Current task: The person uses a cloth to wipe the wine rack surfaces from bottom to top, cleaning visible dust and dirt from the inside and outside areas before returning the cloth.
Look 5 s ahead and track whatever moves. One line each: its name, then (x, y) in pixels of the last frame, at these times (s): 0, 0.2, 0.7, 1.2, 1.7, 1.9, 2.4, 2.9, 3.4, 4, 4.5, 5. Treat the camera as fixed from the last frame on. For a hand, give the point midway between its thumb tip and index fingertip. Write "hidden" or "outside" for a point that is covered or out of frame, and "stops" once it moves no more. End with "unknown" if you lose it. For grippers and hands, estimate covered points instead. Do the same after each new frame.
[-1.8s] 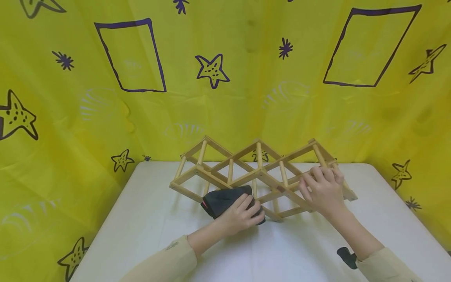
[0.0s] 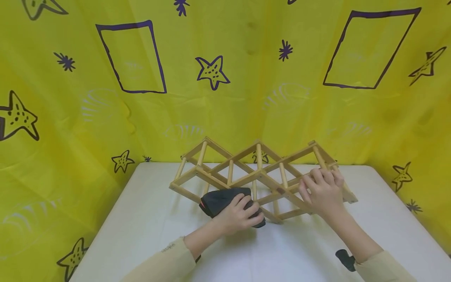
dark folded cloth: (230, 206) (238, 209) (242, 214) (258, 207) (265, 196) (267, 196) (268, 197) (271, 204) (264, 202) (254, 199) (267, 206) (255, 196)
left hand: (264, 215) (269, 218) (277, 226) (296, 221) (301, 209) (302, 206) (306, 206) (308, 214) (301, 209) (291, 206) (302, 215) (292, 203)

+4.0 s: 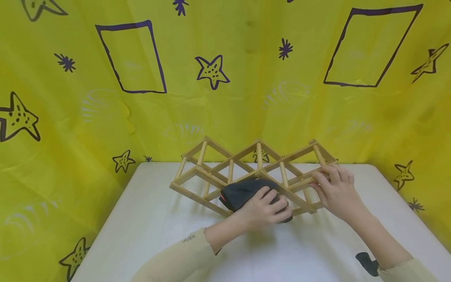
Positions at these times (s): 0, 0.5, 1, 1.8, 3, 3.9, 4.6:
dark folded cloth: (254, 198) (267, 205) (255, 196) (261, 201) (174, 229) (134, 247) hidden
left hand: (292, 205) (303, 214) (293, 202) (298, 209) (206, 223) (159, 230) unknown

